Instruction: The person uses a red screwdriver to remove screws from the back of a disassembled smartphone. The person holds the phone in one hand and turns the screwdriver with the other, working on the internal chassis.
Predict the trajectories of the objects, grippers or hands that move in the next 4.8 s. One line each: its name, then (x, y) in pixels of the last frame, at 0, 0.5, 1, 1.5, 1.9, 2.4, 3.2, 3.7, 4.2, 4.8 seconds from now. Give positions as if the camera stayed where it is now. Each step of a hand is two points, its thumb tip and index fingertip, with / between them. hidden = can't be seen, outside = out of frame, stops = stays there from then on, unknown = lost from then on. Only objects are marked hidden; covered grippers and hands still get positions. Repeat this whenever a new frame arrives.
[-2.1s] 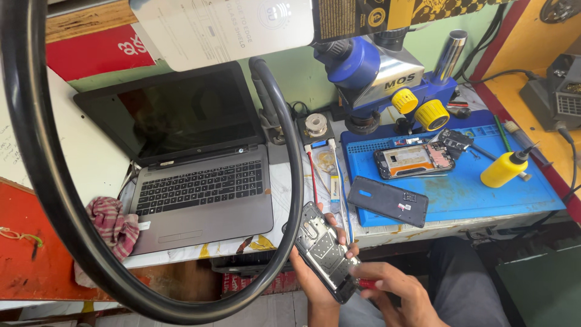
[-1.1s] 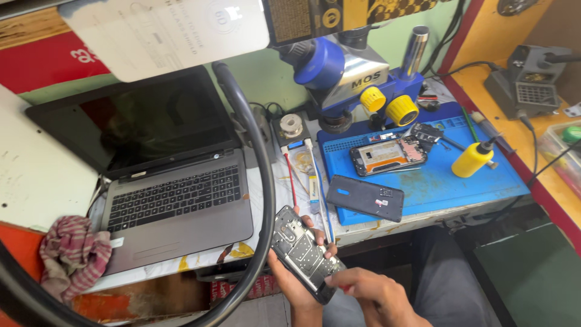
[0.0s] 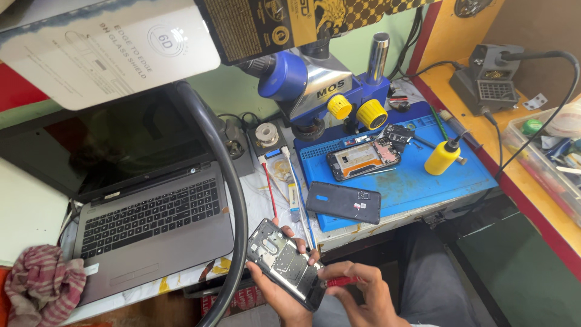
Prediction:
red screwdriver: (341, 282) (342, 288) (336, 288) (345, 285) (384, 190) (363, 204) (397, 169) (398, 178) stops
right hand: (331, 289)/(350, 272) (336, 291)/(349, 277) (335, 296)/(350, 280) (338, 285)/(350, 266) (377, 197)/(379, 185) (371, 203)/(368, 192) (388, 177)/(399, 144) (393, 182)/(403, 156) stops

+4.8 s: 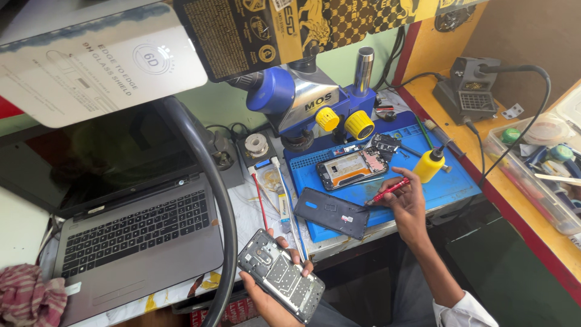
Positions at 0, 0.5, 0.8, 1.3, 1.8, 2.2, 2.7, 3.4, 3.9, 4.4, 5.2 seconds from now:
smartphone with exposed chassis: (281, 274) (296, 281) (305, 284) (305, 284) (306, 284) (306, 284) (306, 285) (306, 284) (309, 285) (317, 282) (318, 284)
red screwdriver: (388, 191) (365, 224) (349, 248) (347, 259) (352, 253) (351, 254) (350, 256) (351, 255) (342, 266) (339, 261) (334, 264)
left hand: (238, 271)/(267, 234) (256, 270)/(291, 236) (257, 269)/(301, 237) (257, 270)/(303, 237) (259, 271)/(306, 239) (259, 269)/(305, 238) (259, 270)/(306, 239) (261, 271)/(307, 239) (265, 271)/(309, 239) (277, 265)/(313, 241) (277, 263)/(318, 239)
right hand: (384, 194)/(395, 169) (360, 232)/(371, 195) (340, 255)/(366, 219) (337, 265)/(364, 228) (344, 259)/(372, 229) (341, 261)/(370, 231) (341, 263)/(369, 234) (342, 263)/(369, 234) (340, 270)/(354, 251) (326, 264)/(340, 248) (342, 264)/(344, 257)

